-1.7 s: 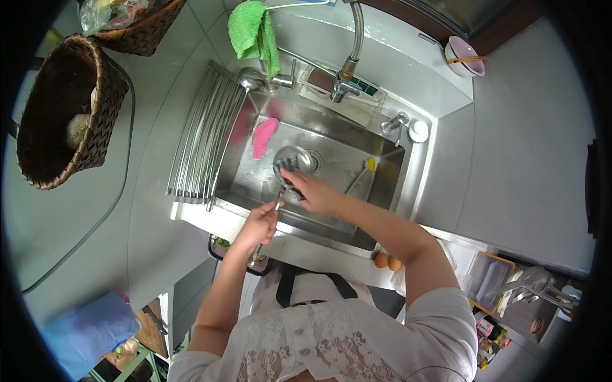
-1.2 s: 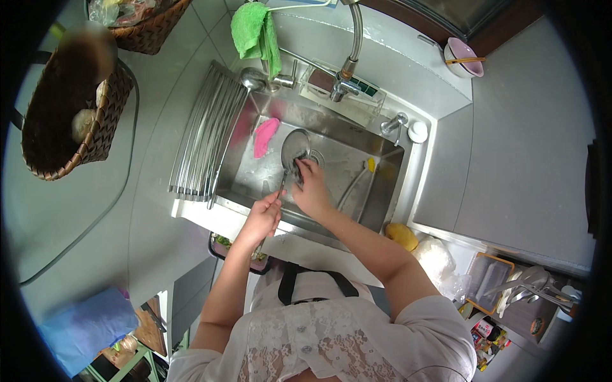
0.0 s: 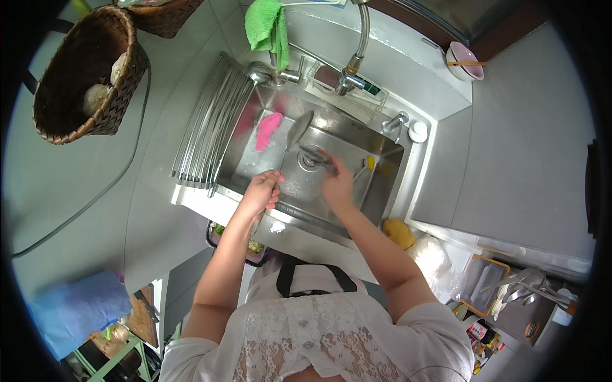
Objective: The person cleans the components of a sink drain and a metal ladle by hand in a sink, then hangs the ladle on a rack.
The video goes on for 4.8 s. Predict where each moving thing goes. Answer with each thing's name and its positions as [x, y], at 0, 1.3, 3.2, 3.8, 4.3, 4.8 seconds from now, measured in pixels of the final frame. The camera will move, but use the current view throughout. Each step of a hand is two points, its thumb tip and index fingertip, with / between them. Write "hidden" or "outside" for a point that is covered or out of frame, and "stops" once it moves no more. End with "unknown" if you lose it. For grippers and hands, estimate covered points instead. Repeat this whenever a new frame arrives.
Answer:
metal mesh skimmer: [297, 133] [317, 198] [316, 137] [298, 139] [285, 147] [282, 148]
gray striped scouring cloth: [317, 156] [307, 184] [327, 123] [303, 166] [298, 206] [340, 171]
left hand: [279, 173]/[282, 181] [276, 206]/[269, 205] [306, 174]/[302, 191] [293, 153]/[312, 168] [290, 163]/[296, 170] [290, 171]/[294, 169]
right hand: [321, 177]/[315, 153] [310, 190]/[307, 183] [316, 131]/[325, 112] [304, 177]/[304, 159] [297, 208]/[300, 205] [310, 132]/[311, 123]

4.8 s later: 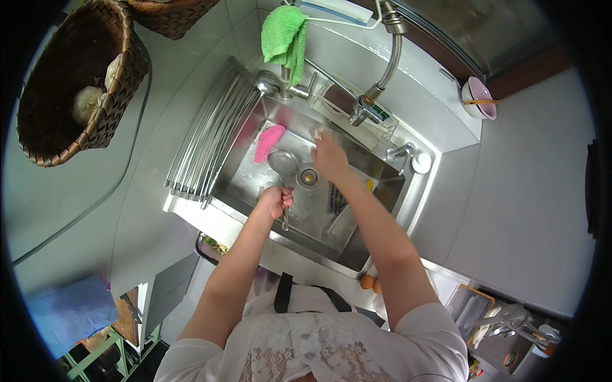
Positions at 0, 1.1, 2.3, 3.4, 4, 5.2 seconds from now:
metal mesh skimmer: [283, 164] [299, 141] [313, 170] [342, 159] [312, 174] [313, 126]
left hand: [289, 189]/[293, 188] [325, 161]/[328, 157] [310, 174]/[312, 173] [329, 146]/[332, 144] [301, 169]/[304, 154] [311, 136]/[313, 133]
right hand: [314, 152]/[317, 143] [334, 136]/[331, 142] [360, 219]/[355, 225] [365, 224]/[358, 226] [346, 233]/[341, 242] [325, 170]/[325, 188]

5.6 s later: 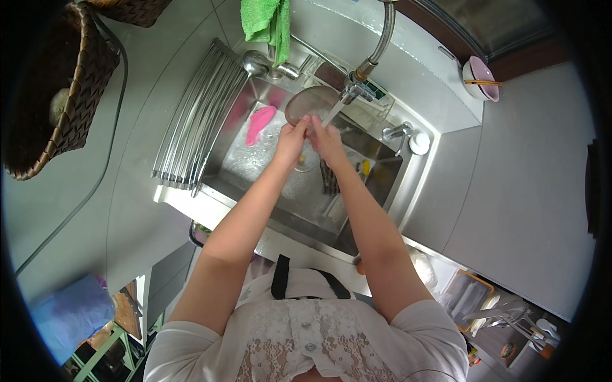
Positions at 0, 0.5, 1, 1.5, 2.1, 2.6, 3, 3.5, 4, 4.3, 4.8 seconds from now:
metal mesh skimmer: [313, 106] [287, 95] [309, 98] [255, 84] [235, 125] [257, 125] [272, 125] [290, 125] [298, 109] [283, 95] [280, 84]
left hand: [307, 118]/[314, 118] [282, 100]/[292, 101] [303, 106]/[310, 113] [255, 92]/[266, 89] [257, 98]/[267, 100] [305, 111]/[312, 109] [295, 111]/[308, 108] [316, 125]/[319, 124] [310, 120]/[314, 113] [312, 122]/[314, 107] [318, 124]/[322, 116]
right hand: [317, 117]/[312, 132] [320, 153]/[319, 167] [318, 114]/[311, 133] [326, 149]/[327, 156] [311, 105]/[321, 105] [285, 99]/[293, 102] [289, 123]/[294, 120] [340, 143]/[336, 136] [336, 194]/[335, 187] [320, 136]/[314, 152] [317, 145]/[318, 153]

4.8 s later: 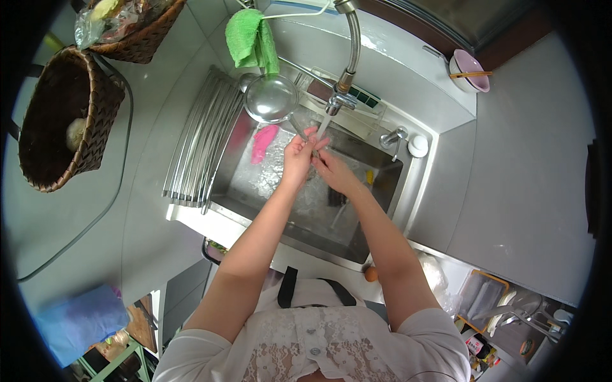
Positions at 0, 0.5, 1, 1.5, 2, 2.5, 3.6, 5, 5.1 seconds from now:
metal mesh skimmer: [274, 103] [317, 148] [306, 156] [324, 159] [331, 163] [298, 151] [307, 148] [239, 176] [234, 179]
left hand: [313, 138]/[317, 130] [322, 150]/[327, 151] [288, 137]/[299, 138] [313, 128]/[327, 129] [335, 134]/[335, 134] [277, 126]/[304, 126] [293, 139]/[294, 132] [223, 186]/[225, 170] [217, 189]/[219, 174]
right hand: [314, 158]/[318, 165] [346, 205]/[351, 214] [354, 210]/[357, 216] [372, 212]/[377, 218] [382, 215]/[390, 218] [356, 199]/[364, 201] [336, 190]/[334, 201] [299, 64]/[310, 66] [282, 72]/[297, 69]

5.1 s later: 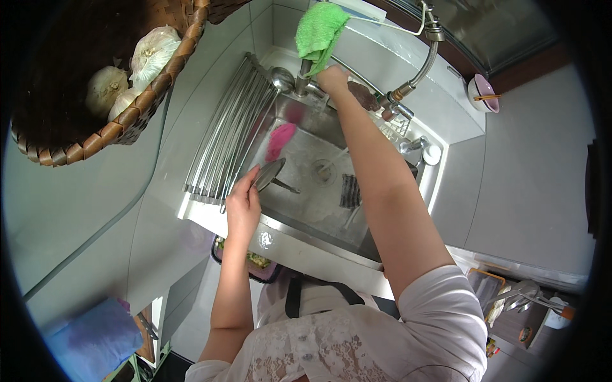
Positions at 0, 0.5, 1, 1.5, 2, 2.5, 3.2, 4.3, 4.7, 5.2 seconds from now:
metal mesh skimmer: [271, 175] [286, 172] [329, 192] [343, 211] [460, 330] [521, 320] [531, 299] hidden hidden hidden
long-handled steel ladle: [253, 134] [253, 134] [253, 134] [253, 134] [253, 134] [253, 134] [253, 134] [253, 134] [253, 134] [270, 124]
left hand: [251, 185]/[254, 169] [267, 183]/[273, 164] [298, 198]/[317, 187] [317, 210]/[317, 206] [431, 329]/[439, 319] [436, 335]/[439, 330] [433, 323]/[436, 318] [296, 198]/[287, 181] [259, 157]/[245, 128] [263, 184]/[255, 161]
right hand: [317, 71]/[329, 71] [330, 69]/[336, 67] [329, 211]/[333, 201] [405, 223]/[387, 213] [498, 331]/[500, 321] [550, 315]/[551, 308] [550, 299]/[554, 290] [351, 225]/[359, 214] [328, 177]/[330, 171] [260, 126]/[259, 127]

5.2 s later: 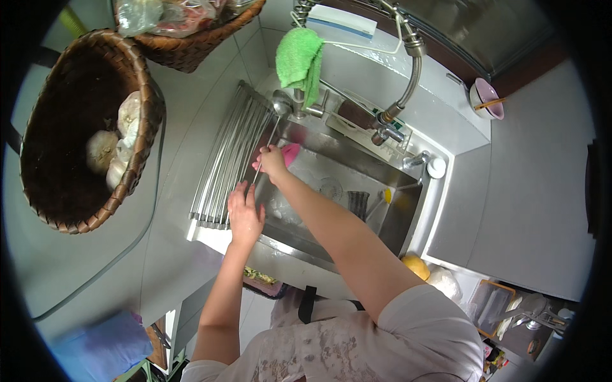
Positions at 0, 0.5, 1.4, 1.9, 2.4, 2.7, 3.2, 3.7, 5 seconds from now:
gray striped scouring cloth: [358, 203] [358, 203] [392, 192] [416, 171] [410, 174] [411, 171] [364, 191] [355, 206] [330, 218]
long-handled steel ladle: [266, 150] [306, 234] [308, 229] [312, 230] [320, 226] [330, 237] [343, 257] [325, 256] [347, 217]
left hand: [263, 208]/[253, 187] [292, 275]/[295, 274] [294, 271]/[289, 254] [300, 268]/[296, 251] [312, 262]/[307, 246] [319, 264]/[314, 248] [313, 294]/[315, 278] [266, 305]/[279, 285] [330, 263]/[323, 273]
right hand: [260, 150]/[259, 151] [315, 210]/[311, 218] [406, 187]/[395, 181] [426, 151]/[411, 164] [422, 154]/[409, 169] [422, 153]/[407, 166] [363, 197]/[364, 182] [354, 213]/[349, 207] [339, 199]/[330, 210]

